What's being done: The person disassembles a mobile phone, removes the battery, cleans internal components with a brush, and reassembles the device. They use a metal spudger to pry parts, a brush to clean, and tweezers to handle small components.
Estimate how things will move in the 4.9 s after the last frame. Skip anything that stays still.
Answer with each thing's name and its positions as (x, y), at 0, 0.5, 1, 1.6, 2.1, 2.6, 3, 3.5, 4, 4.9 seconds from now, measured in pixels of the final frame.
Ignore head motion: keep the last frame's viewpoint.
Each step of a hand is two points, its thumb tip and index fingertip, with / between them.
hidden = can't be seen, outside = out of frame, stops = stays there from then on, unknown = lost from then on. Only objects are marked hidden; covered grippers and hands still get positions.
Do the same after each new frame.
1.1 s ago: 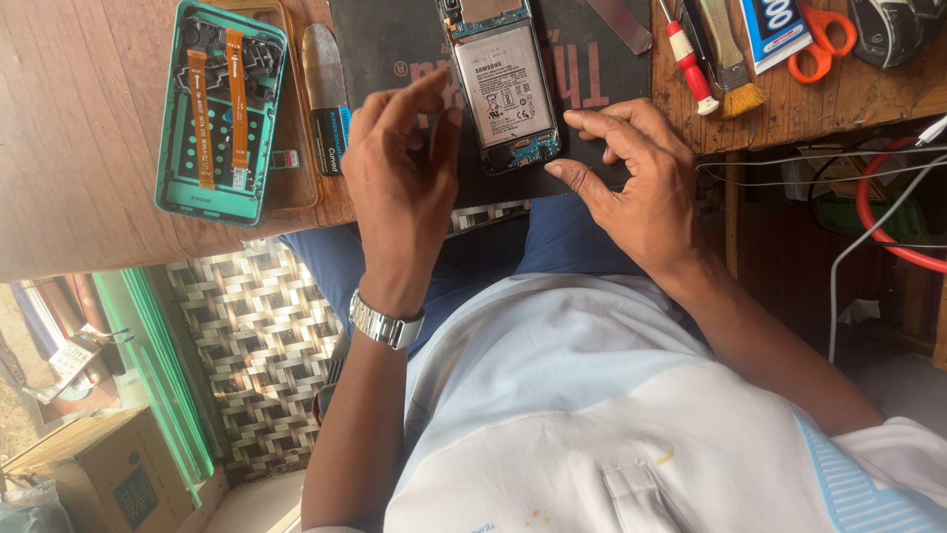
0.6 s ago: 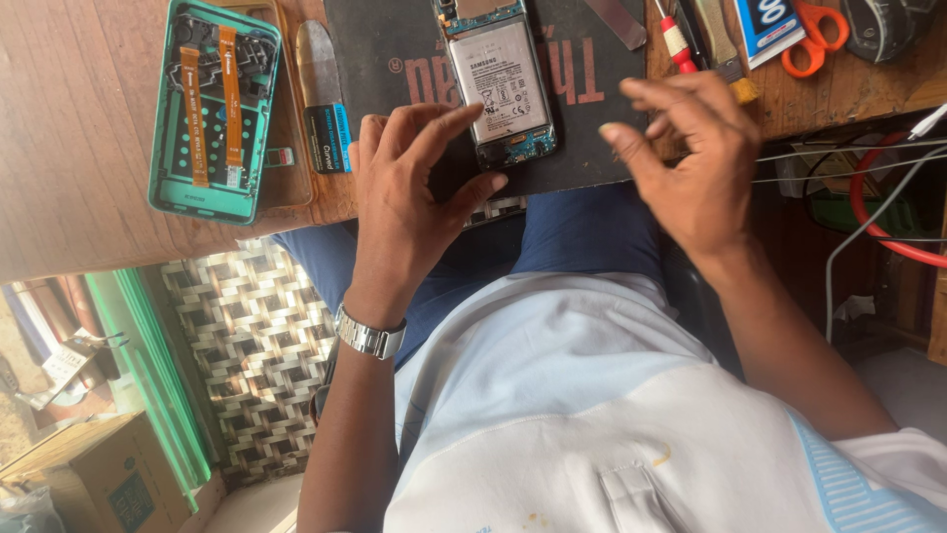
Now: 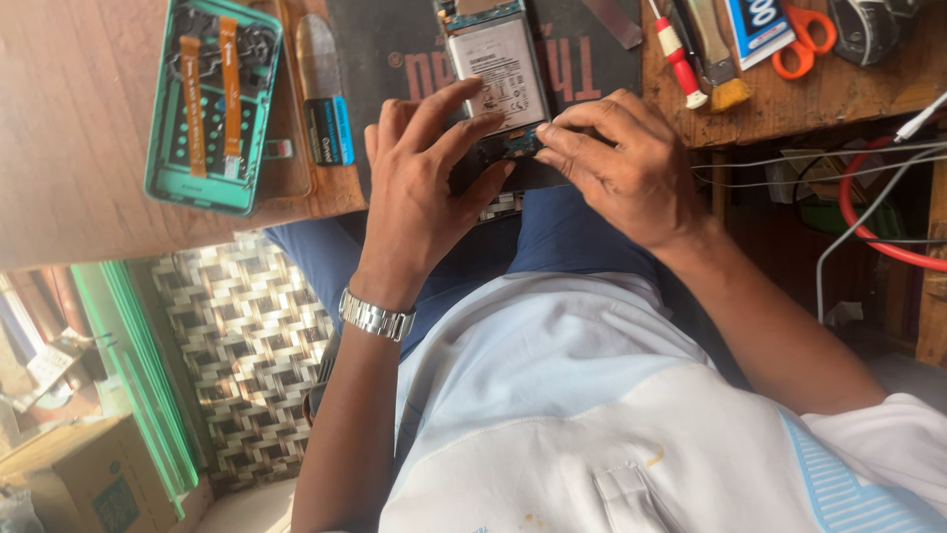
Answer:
left hand: (508, 172)/(501, 120) (506, 169)/(496, 120) (498, 178)/(495, 118) (495, 169)/(492, 118) (502, 164)/(498, 140) (499, 157)/(496, 136) (507, 154)/(499, 126) (509, 152)/(506, 125) (510, 159)/(500, 131) (513, 164)/(520, 138)
right hand: (538, 156)/(539, 133) (526, 163)/(530, 137) (519, 162)/(523, 136) (514, 156)/(522, 133) (526, 159)/(533, 141) (544, 146)/(555, 119) (536, 146)/(547, 118) (542, 150)/(559, 108) (551, 155)/(567, 102) (750, 61)/(761, 32)

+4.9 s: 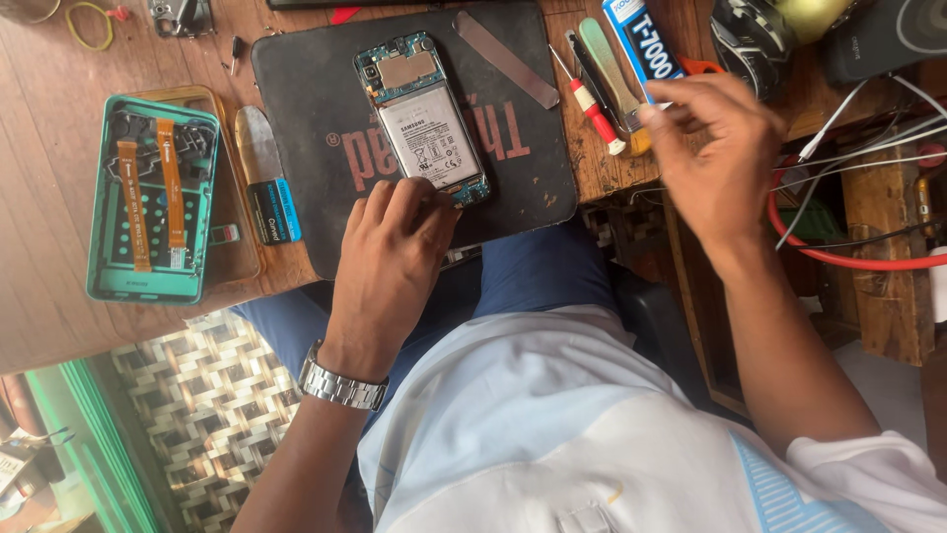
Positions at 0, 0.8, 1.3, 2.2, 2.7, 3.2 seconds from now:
black curved-tip tweezers: (595, 78) (581, 73) (635, 68) (548, 152) (527, 149) (490, 180)
left hand: (451, 225)/(455, 200) (453, 224)/(442, 198) (452, 216)/(438, 195) stops
right hand: (650, 114)/(653, 89) (599, 116)/(606, 92) (635, 60)/(646, 49) (513, 171)/(538, 156) (492, 167)/(515, 155) (472, 192)/(494, 177)

